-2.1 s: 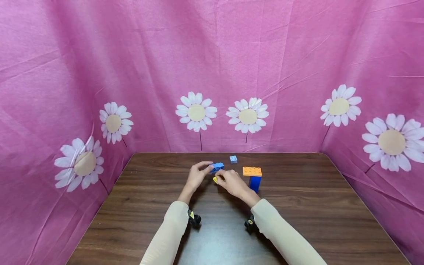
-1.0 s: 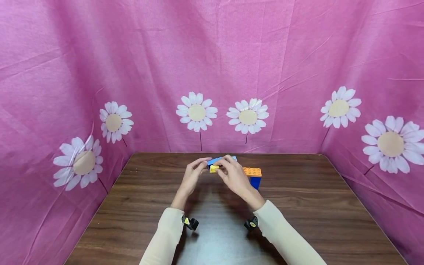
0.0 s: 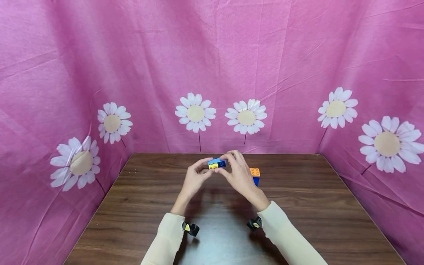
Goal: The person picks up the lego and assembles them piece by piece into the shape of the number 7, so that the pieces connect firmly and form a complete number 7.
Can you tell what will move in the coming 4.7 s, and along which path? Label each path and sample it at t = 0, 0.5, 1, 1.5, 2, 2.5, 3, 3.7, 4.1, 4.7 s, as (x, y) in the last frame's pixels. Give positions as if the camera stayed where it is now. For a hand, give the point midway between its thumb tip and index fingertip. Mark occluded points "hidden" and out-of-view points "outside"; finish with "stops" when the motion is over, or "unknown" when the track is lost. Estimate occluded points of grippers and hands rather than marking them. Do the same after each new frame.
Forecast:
long light blue lego brick: (216, 162) (217, 163) (217, 164) (218, 164) (219, 165) (220, 166) (219, 166) (217, 166) (220, 167) (223, 169)
dark blue lego column with orange top: (256, 178) (256, 178) (256, 178) (256, 178) (256, 178) (256, 178) (256, 178) (252, 182) (252, 183) (244, 185)
left hand: (218, 166) (218, 167) (218, 167) (219, 168) (220, 168) (221, 169) (225, 165) (223, 166) (227, 168) (230, 169)
right hand: (222, 166) (220, 166) (220, 166) (221, 168) (222, 168) (222, 169) (222, 169) (249, 166) (255, 174) (246, 177)

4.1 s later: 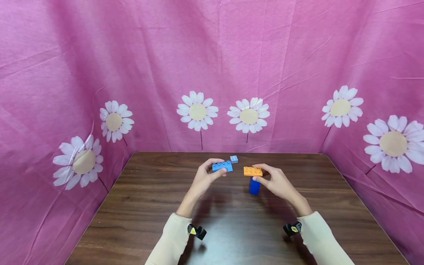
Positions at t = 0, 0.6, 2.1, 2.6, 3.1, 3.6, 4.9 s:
dark blue lego column with orange top: (254, 183) (246, 185) (236, 187) stops
right hand: (258, 173) (248, 177) (238, 176) stops

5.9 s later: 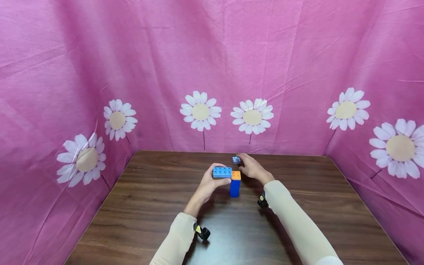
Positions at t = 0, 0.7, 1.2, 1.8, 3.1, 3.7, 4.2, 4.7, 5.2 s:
small pale blue lego brick: (237, 160) (236, 166) (238, 167) (240, 165) (239, 172) stops
right hand: (243, 162) (242, 170) (244, 169) (244, 168) (242, 175) stops

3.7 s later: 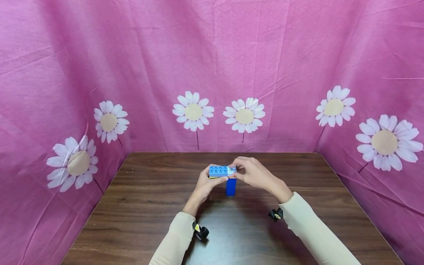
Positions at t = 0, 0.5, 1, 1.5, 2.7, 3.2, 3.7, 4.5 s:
long light blue lego brick: (218, 171) (218, 172) (219, 171) (218, 171) (219, 168) (219, 162) stops
small yellow lego brick: (213, 177) (213, 177) (213, 178) hidden hidden (215, 166) stops
small pale blue lego brick: (232, 170) (232, 171) (232, 171) (232, 171) (233, 169) (231, 163) stops
left hand: (229, 175) (229, 174) (229, 175) (227, 172) (216, 170) (217, 164) stops
right hand: (235, 174) (235, 175) (235, 176) (236, 175) (237, 184) (238, 180) (240, 177) (239, 176)

